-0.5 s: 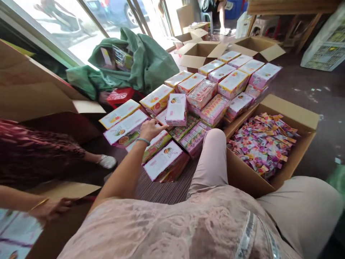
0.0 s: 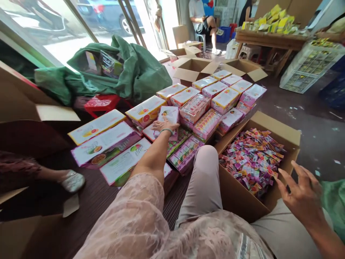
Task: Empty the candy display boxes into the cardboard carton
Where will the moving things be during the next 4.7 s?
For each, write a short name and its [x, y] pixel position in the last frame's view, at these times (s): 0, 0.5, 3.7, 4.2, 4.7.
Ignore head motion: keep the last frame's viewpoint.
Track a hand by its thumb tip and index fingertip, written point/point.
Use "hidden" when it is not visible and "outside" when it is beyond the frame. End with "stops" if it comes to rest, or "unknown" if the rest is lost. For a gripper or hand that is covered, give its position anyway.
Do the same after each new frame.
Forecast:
purple passion fruit candy box: [168, 121] [178, 123] [249, 143] [249, 139] [249, 136]
right hand: [277, 177]/[279, 169] [258, 166]/[253, 158] [268, 143]/[266, 152] unknown

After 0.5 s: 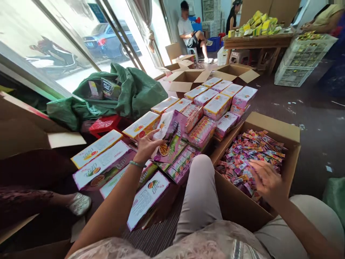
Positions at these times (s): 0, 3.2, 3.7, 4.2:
purple passion fruit candy box: [169, 137] [246, 146] [245, 142] [244, 139]
right hand: [250, 172]/[245, 164] [264, 144]/[264, 154] unknown

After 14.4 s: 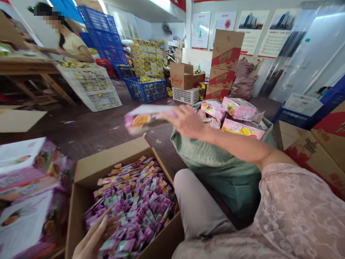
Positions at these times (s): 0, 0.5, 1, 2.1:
purple passion fruit candy box: [151, 119] [201, 111] hidden hidden
left hand: [109, 219]/[114, 210] [115, 224]/[113, 221] outside unknown
right hand: [177, 120]/[161, 111] [197, 113]/[201, 104] unknown

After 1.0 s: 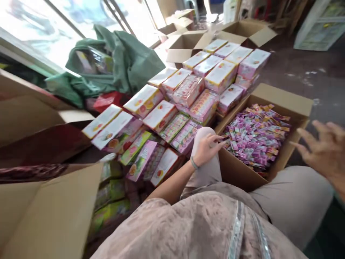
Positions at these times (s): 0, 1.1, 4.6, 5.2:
slim purple passion fruit candy box: [146, 160] hidden [260, 104] outside

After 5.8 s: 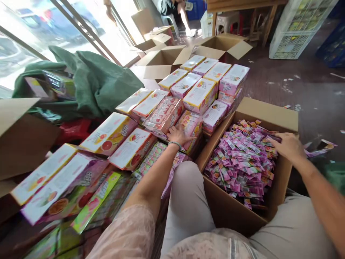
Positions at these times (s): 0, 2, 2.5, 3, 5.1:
pink and yellow grapefruit candy box: [188, 128] hidden [247, 145] [246, 139] [259, 137]

